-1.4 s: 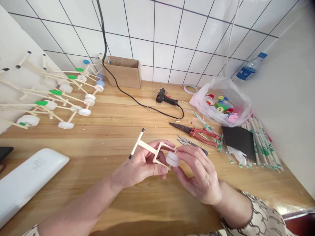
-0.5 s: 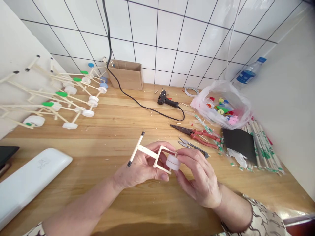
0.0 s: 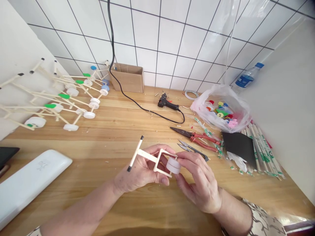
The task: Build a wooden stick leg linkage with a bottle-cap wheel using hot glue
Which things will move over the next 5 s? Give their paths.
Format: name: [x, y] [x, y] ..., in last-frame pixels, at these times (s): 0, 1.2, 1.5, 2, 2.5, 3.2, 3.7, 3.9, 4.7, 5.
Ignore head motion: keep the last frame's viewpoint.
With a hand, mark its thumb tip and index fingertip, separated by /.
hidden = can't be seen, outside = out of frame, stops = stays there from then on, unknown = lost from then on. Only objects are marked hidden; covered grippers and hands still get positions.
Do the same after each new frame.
wooden stick fork with white bottle-cap wheel: [157, 160] [156, 159] [156, 160] [153, 154] [156, 156] stops
left hand: [171, 186]/[173, 155] [171, 182]/[172, 155] [171, 183]/[173, 155] [169, 175]/[169, 149] [171, 174]/[171, 150] [172, 178]/[172, 153] [172, 179]/[174, 155] [172, 179]/[174, 155] [172, 177]/[173, 154] [173, 177]/[174, 154]
right hand: [179, 171]/[176, 162] [176, 179]/[178, 156] [172, 176]/[174, 155] [174, 171]/[177, 158] [171, 171]/[168, 170] [171, 172]/[169, 173] [171, 173]/[173, 176] [170, 174]/[172, 177] [171, 172]/[170, 174] [171, 176]/[170, 174]

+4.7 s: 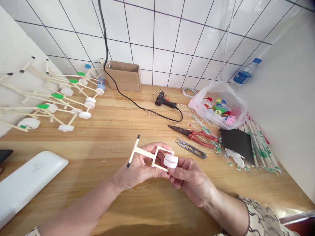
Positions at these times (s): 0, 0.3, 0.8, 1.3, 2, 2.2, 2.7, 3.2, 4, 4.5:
left hand: [169, 175]/[171, 152] [170, 175]/[171, 152] [170, 175]/[171, 153] [168, 174]/[169, 151] [169, 177]/[171, 151] [168, 177]/[171, 151] [168, 179]/[170, 151] stops
right hand: [169, 171]/[168, 172] [169, 174]/[167, 172] [169, 173]/[167, 171] [170, 169]/[177, 155] [173, 167]/[173, 159] [174, 167]/[173, 161] [173, 167]/[172, 161] [171, 169]/[173, 158] [166, 175]/[172, 155] [167, 173]/[172, 156]

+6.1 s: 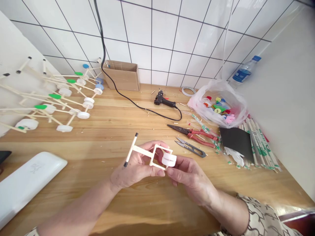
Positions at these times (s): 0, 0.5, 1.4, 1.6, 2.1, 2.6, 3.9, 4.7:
wooden stick fork with white bottle-cap wheel: [153, 155] [154, 156] [149, 150] [145, 150] [151, 155] [152, 158] [149, 158] [149, 161]
left hand: [166, 173]/[168, 150] [168, 176]/[170, 152] [159, 175]/[164, 150] [152, 176]/[162, 153] [157, 184]/[167, 160] [159, 187]/[167, 162] [149, 190]/[166, 168] [146, 195]/[163, 171]
right hand: [167, 171]/[165, 170] [167, 172]/[167, 172] [164, 176]/[168, 170] [162, 181]/[171, 159] [155, 190]/[168, 163] [155, 184]/[169, 166] [167, 186]/[168, 163] [165, 196]/[157, 177]

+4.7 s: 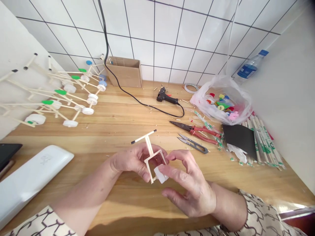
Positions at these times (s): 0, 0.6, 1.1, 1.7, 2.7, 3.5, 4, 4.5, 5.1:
wooden stick fork with white bottle-cap wheel: [152, 155] [157, 157] [158, 157] [158, 156] [158, 156] [151, 148] [144, 145] [147, 132] [138, 121]
left hand: [150, 186]/[166, 165] [157, 194]/[167, 168] [159, 194]/[169, 167] [161, 192]/[169, 167] [160, 192]/[171, 165] [158, 175]/[166, 154] [152, 169]/[160, 146] [155, 154]/[161, 135] [147, 136]/[149, 123]
right hand: [168, 189]/[161, 170] [163, 184]/[159, 182] [165, 184]/[162, 185] [166, 184]/[163, 187] [166, 183]/[163, 185] [170, 177]/[168, 161] [171, 166]/[169, 155] [177, 141]/[176, 135] [168, 100]/[169, 95]

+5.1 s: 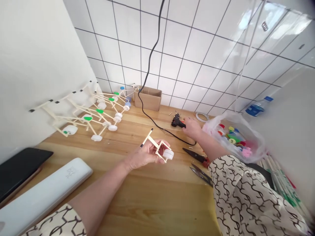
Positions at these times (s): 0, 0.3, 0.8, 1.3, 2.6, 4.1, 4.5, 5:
wooden stick fork with white bottle-cap wheel: [158, 147] [159, 147] [158, 149] [159, 151] stops
black hot glue gun: [179, 123] [178, 122] [213, 124] [209, 161] stops
left hand: [166, 164]/[168, 150] [166, 164]/[168, 150] [167, 168]/[170, 149] [167, 167]/[170, 150] [168, 172]/[171, 154] stops
right hand: [181, 127]/[182, 122] [178, 126]/[180, 122] [207, 133]/[206, 130] [209, 178]/[207, 178] [210, 182]/[205, 178] [209, 181]/[205, 180] [208, 180]/[204, 178] [210, 182]/[206, 181]

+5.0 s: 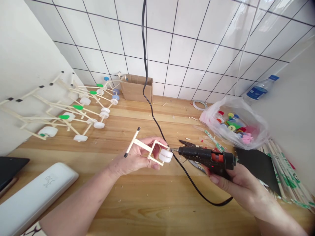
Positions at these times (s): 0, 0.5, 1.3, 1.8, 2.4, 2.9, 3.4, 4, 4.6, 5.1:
wooden stick fork with white bottle-cap wheel: [151, 149] [152, 150] [151, 149] [149, 148] [140, 136] [141, 137] [142, 138] [143, 140] [144, 140] [146, 142]
black hot glue gun: [208, 158] [206, 158] [207, 159] [207, 158] [207, 158] [204, 166] [205, 168] [205, 167] [203, 167] [202, 167]
left hand: [162, 170]/[165, 147] [163, 171]/[166, 149] [161, 170]/[165, 147] [158, 170]/[164, 146] [143, 144]/[151, 131] [154, 152]/[157, 131] [156, 156]/[157, 132] [157, 158]/[158, 134] [157, 158]/[158, 135] [159, 162]/[159, 136]
right hand: [209, 175]/[205, 174] [208, 176]/[203, 172] [209, 176]/[205, 174] [209, 176]/[204, 173] [203, 177]/[197, 170] [199, 185]/[192, 177] [203, 189]/[197, 183] [202, 186]/[198, 184] [200, 184]/[196, 181] [200, 184]/[196, 182]

